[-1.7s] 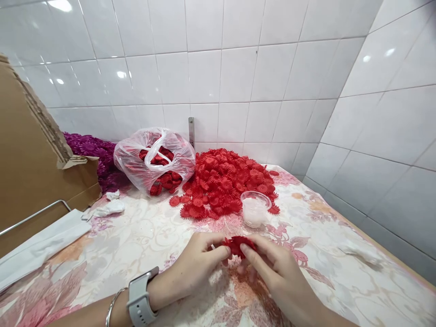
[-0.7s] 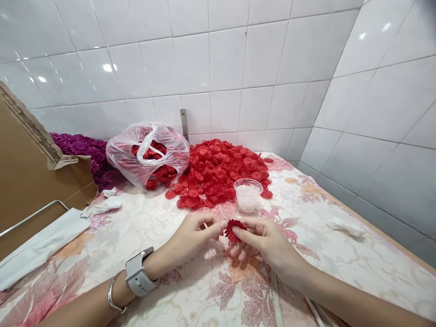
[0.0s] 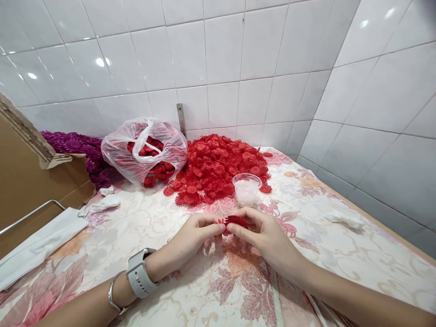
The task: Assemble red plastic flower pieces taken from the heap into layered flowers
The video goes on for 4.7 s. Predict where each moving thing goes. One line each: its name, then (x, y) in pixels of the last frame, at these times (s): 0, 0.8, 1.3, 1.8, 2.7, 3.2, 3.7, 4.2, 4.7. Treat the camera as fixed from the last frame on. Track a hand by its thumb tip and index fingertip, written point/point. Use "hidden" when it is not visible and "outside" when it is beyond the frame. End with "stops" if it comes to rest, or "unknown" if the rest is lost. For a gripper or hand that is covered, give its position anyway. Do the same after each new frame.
stack of red plastic flower pieces: (234, 223) (237, 218) (233, 226) (226, 227) (226, 231) (237, 212) (239, 219) (233, 226) (235, 224)
red plastic flower piece: hidden hidden hidden hidden hidden (219, 209) (190, 191) hidden hidden
left hand: (228, 226)/(223, 242) (190, 191)/(185, 179) (230, 226)/(218, 244) (226, 226)/(226, 238) (235, 241)/(223, 245) (218, 211)/(221, 236) (189, 184)/(184, 194) (198, 191)/(197, 201) (223, 217)/(209, 238)
right hand: (228, 224)/(231, 228) (232, 216)/(230, 220) (225, 224)/(229, 233) (229, 232)/(222, 231) (227, 229)/(236, 248) (239, 208)/(238, 220) (239, 215)/(241, 223) (229, 219)/(228, 230) (230, 217)/(232, 229)

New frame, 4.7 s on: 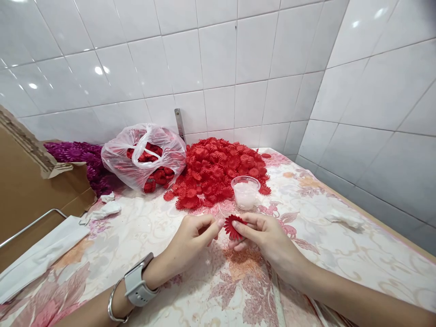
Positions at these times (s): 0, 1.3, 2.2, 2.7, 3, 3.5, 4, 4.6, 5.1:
stack of red plastic flower pieces: (234, 227) (230, 227) (228, 236) (225, 228) (218, 219) (218, 221) (220, 214) (228, 223) (225, 224)
red plastic flower piece: hidden hidden (242, 219) (252, 145) hidden hidden hidden hidden hidden
left hand: (223, 221)/(210, 242) (234, 228)/(235, 238) (232, 250)/(236, 248) (231, 240)/(234, 235) (225, 226)/(226, 232) (227, 226)/(227, 227) (210, 205)/(218, 227) (221, 223)/(220, 225) (223, 223)/(223, 230)
right hand: (230, 221)/(232, 232) (233, 234)/(228, 232) (241, 214)/(240, 217) (252, 146)/(254, 147) (238, 171)/(231, 167) (224, 168)/(207, 158) (225, 223)/(211, 218) (222, 221)/(226, 228) (222, 232)/(224, 229)

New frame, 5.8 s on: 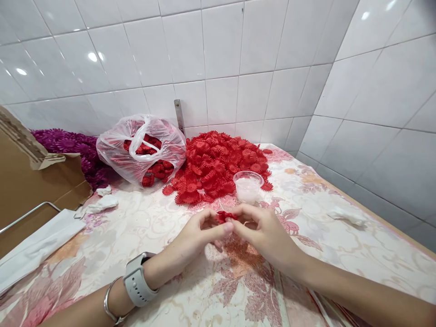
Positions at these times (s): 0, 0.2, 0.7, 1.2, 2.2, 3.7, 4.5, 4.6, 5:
stack of red plastic flower pieces: (226, 217) (231, 210) (235, 209) (232, 217) (227, 220) (252, 198) (232, 214) (233, 219) (219, 219)
red plastic flower piece: hidden hidden hidden hidden hidden (215, 213) (171, 204) stops
left hand: (231, 222)/(228, 224) (226, 222)/(220, 227) (191, 189)/(184, 172) (227, 222)/(226, 228) (226, 221)/(224, 221) (218, 210)/(214, 217) (228, 219)/(215, 240) (232, 224)/(220, 245) (222, 219)/(223, 230)
right hand: (228, 218)/(227, 225) (235, 208)/(236, 219) (232, 208)/(227, 205) (228, 215)/(228, 222) (229, 220)/(228, 225) (254, 193)/(253, 202) (227, 218)/(228, 224) (227, 223)/(233, 227) (227, 224)/(224, 229)

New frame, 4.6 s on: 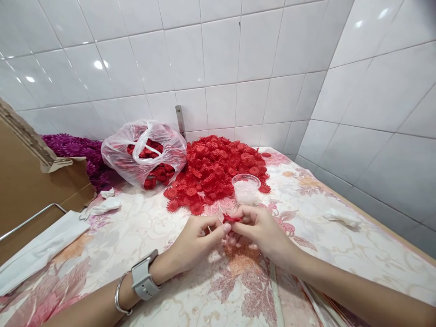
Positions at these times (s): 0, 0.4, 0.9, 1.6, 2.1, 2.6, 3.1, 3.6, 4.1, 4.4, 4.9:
stack of red plastic flower pieces: (231, 220) (218, 220) (227, 213) (214, 214) (206, 209) (208, 211) (207, 208) (217, 210) (220, 213) stops
left hand: (230, 224)/(219, 244) (220, 220)/(222, 231) (222, 221)/(220, 233) (210, 215)/(209, 228) (205, 208)/(206, 219) (210, 209)/(209, 220) (207, 210)/(206, 221) (214, 209)/(217, 222) (217, 215)/(216, 219) (218, 217)/(221, 213) (223, 219)/(225, 223)
right hand: (225, 223)/(231, 228) (225, 224)/(223, 229) (231, 210)/(233, 223) (236, 202)/(241, 217) (204, 158)/(209, 162) (166, 210)/(165, 225) (186, 224)/(176, 217) (224, 216)/(214, 213) (221, 213)/(227, 225) (221, 214)/(225, 223) (222, 217)/(230, 224)

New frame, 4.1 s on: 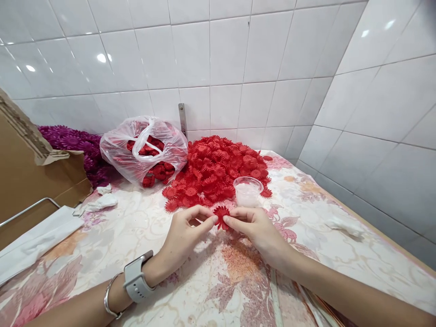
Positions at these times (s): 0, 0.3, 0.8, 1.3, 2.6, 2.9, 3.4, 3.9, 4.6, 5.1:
stack of red plastic flower pieces: (221, 216) (222, 218) (224, 219) (218, 220) (228, 215) (235, 220) (223, 220) (228, 222) (231, 217) (232, 219)
left hand: (218, 218)/(217, 222) (219, 221)/(222, 217) (224, 222)/(225, 227) (221, 221)/(220, 229) (216, 223)/(218, 213) (212, 227)/(219, 213) (214, 223)/(219, 208) (225, 226)/(228, 224) (183, 184)/(183, 184) (171, 187)/(182, 183)
right hand: (222, 217)/(228, 229) (222, 217)/(225, 227) (222, 221)/(230, 228) (220, 224)/(223, 229) (230, 220)/(229, 221) (227, 220)/(225, 219) (223, 225)/(215, 219) (225, 227)/(240, 232) (233, 219)/(227, 222) (241, 222)/(230, 227)

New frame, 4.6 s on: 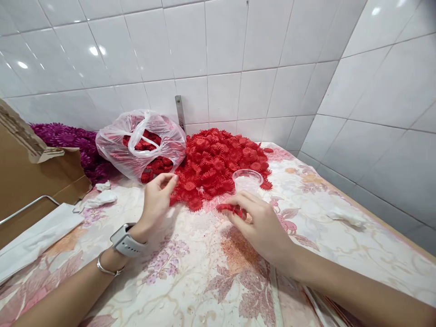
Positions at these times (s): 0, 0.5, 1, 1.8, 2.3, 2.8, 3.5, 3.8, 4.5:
stack of red plastic flower pieces: hidden hidden hidden hidden (224, 204) (236, 227) (229, 225) (226, 225) (234, 232)
left hand: (180, 178)/(181, 178) (169, 182)/(181, 177) (145, 175)/(154, 173) (153, 168)/(157, 170) (219, 214)/(223, 208) (196, 192)/(203, 188) (194, 190)/(202, 188) (196, 190)/(204, 189) (196, 192)/(206, 190)
right hand: (232, 212)/(226, 215) (241, 215)/(229, 220) (193, 176)/(192, 166) (203, 184)/(199, 185) (223, 200)/(215, 183) (227, 213)/(218, 221) (230, 213)/(218, 211) (226, 226)/(211, 208) (229, 227)/(218, 232)

